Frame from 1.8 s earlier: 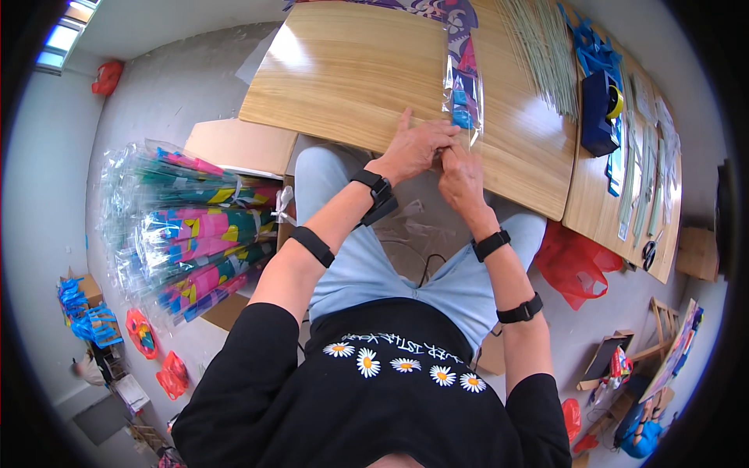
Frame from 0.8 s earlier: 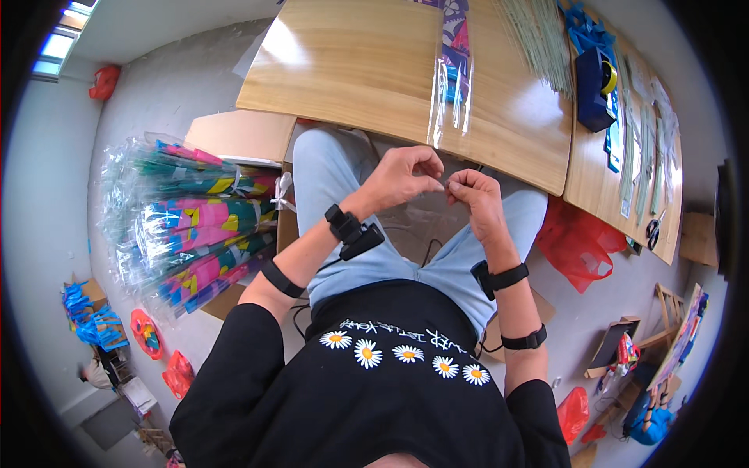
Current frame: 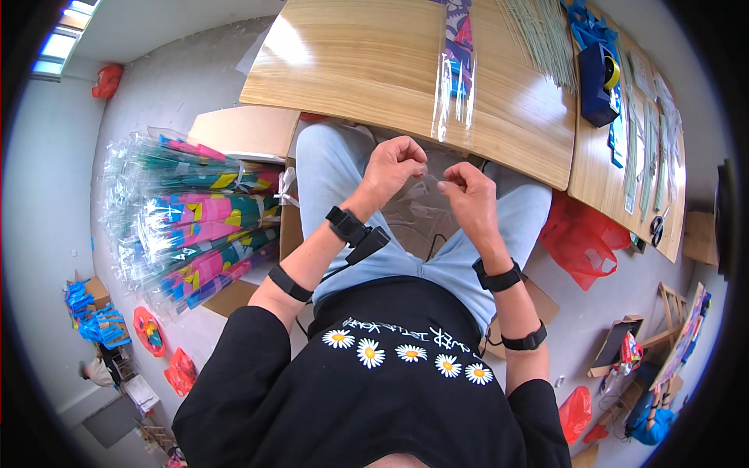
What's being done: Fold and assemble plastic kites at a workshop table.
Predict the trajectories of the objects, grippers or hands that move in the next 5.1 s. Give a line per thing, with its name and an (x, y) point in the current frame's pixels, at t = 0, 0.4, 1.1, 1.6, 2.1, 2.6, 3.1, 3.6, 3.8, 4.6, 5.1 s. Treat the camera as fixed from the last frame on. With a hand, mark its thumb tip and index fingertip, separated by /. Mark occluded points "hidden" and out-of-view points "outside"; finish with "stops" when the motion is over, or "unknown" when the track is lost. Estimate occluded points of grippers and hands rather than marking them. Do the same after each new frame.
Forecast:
thin clear plastic strip: (431, 179) (430, 174) (425, 152) (428, 159) (443, 193) (447, 205) hidden hidden hidden hidden hidden
right hand: (442, 185)/(447, 178) (431, 178)/(437, 181) (458, 160)/(461, 157) (439, 175)/(432, 159) (455, 200)/(450, 191) (459, 191)/(460, 181) (475, 154)/(470, 147) (447, 123)/(458, 88) (451, 139)/(465, 102) (453, 169)/(465, 113) (474, 159)/(468, 120)

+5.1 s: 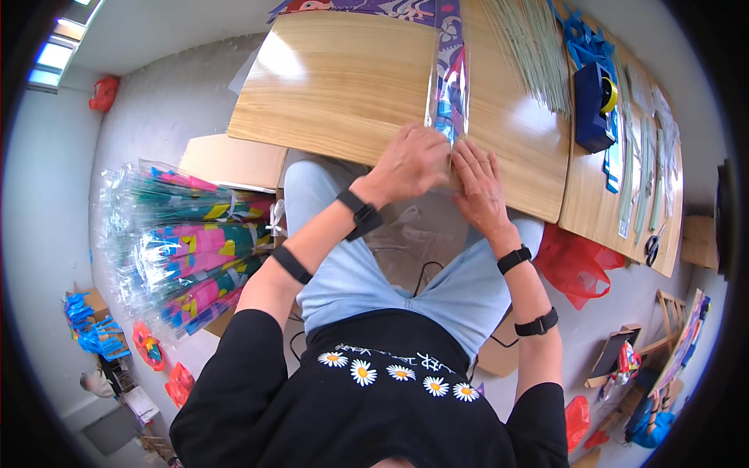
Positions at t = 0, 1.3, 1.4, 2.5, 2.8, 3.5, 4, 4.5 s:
folded purple kite in clear sleeve: (451, 80) (447, 82) (447, 82) (448, 82) (448, 81) (445, 81) (416, 135) (115, 166)
left hand: (439, 174)/(448, 145) (427, 214)/(438, 181) (427, 214)/(438, 181) (438, 207)/(451, 171) (436, 202)/(450, 170) (425, 182)/(432, 169) (385, 171)/(382, 126) (43, 209)/(33, 187)
right hand: (462, 191)/(455, 153) (458, 169)/(458, 166) (458, 169)/(458, 166) (454, 183)/(470, 156) (443, 200)/(461, 160) (448, 192)/(451, 166) (430, 241)/(424, 226) (428, 271)/(436, 249)

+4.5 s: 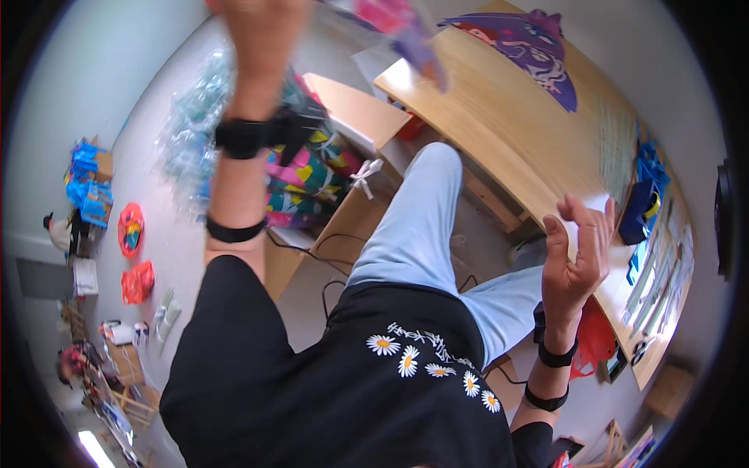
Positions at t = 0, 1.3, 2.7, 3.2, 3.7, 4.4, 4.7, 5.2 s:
folded purple kite in clear sleeve: (369, 12) (257, 234) hidden hidden hidden hidden hidden hidden
purple princess kite sheet: (524, 47) (524, 47) (531, 42) (554, 142) (534, 174) (526, 184) (525, 184) (547, 183)
stack of purple kite sheets: (521, 43) (521, 43) (534, 55) (530, 37) (541, 39) (543, 37) (560, 44) (560, 44)
left hand: outside (270, 248)/(268, 250) (541, 106)/(542, 93) (538, 110)/(539, 94) (530, 88)/(534, 72) (534, 74)/(532, 56) (559, 124)/(555, 113) (557, 138)/(555, 130)
right hand: (551, 217)/(566, 199) (553, 141)/(560, 128) (572, 98)/(572, 102) (541, 260)/(539, 252) (550, 295)/(550, 288) (552, 299)/(553, 296) (551, 296)/(551, 293) (549, 288)/(548, 282)

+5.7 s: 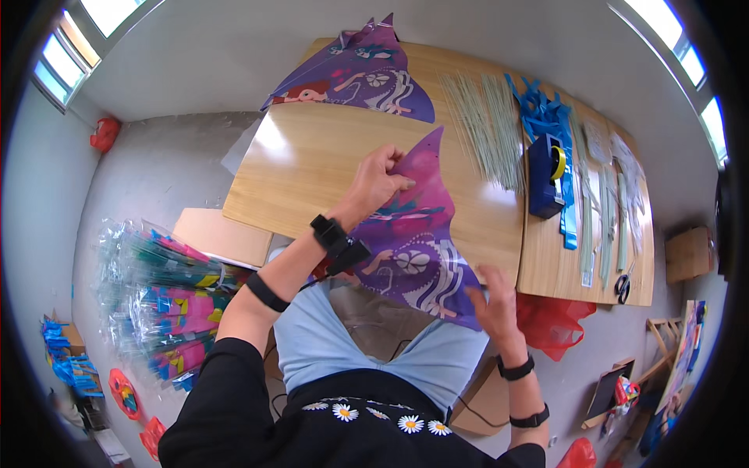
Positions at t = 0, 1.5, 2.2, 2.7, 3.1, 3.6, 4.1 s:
purple princess kite sheet: (410, 240) (408, 244) (420, 190) (405, 204) (395, 188) (393, 215) (400, 224)
left hand: (409, 183)/(406, 172) (257, 102)/(245, 113) (284, 62)/(279, 64) (376, 188)/(376, 157) (361, 230)/(364, 185) (372, 273)/(387, 240) (381, 286)/(381, 247)
right hand: (472, 292)/(479, 273) (577, 320)/(574, 315) (553, 313)/(550, 311) (492, 325)/(491, 306) (438, 295)/(439, 259) (414, 288)/(425, 254) (416, 266)/(433, 238)

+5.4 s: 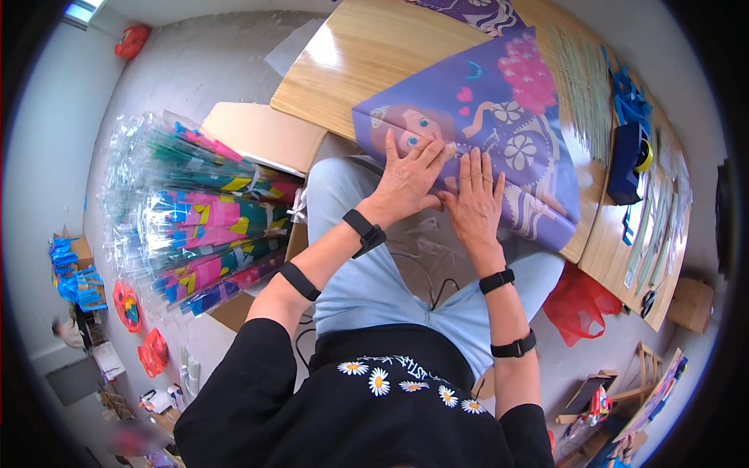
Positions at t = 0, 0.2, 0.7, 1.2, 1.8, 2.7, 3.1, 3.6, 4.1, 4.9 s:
left hand: (438, 201)/(447, 151) (438, 202)/(448, 151) (426, 197)/(432, 140) (373, 155)/(353, 108) (424, 199)/(426, 144) (426, 193)/(427, 144) (428, 183)/(428, 148) (438, 140)/(432, 135) (427, 136)/(419, 131) (374, 111)/(370, 106)
right hand: (443, 193)/(467, 157) (446, 195)/(469, 158) (446, 194)/(468, 158) (446, 195)/(469, 158) (446, 195)/(474, 162) (496, 195)/(514, 176) (450, 149)/(460, 152) (449, 149)/(463, 155) (453, 153)/(467, 159) (456, 153)/(470, 159)

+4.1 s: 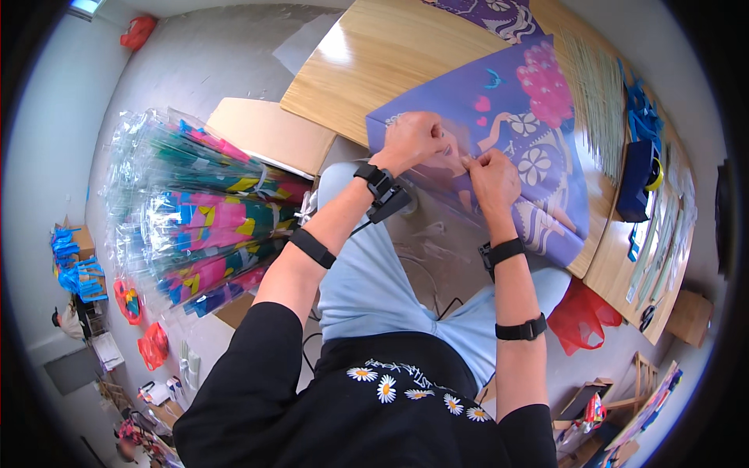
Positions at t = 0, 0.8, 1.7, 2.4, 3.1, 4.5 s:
left hand: (440, 144)/(432, 138) (387, 116)/(382, 110) (452, 152)/(447, 150) (449, 154)/(438, 149) (446, 151)/(437, 146) (441, 197)/(447, 152)
right hand: (465, 162)/(480, 168) (469, 162)/(482, 168) (488, 170)/(489, 169) (534, 202)/(532, 201) (579, 237)/(578, 239) (544, 236)/(573, 229)

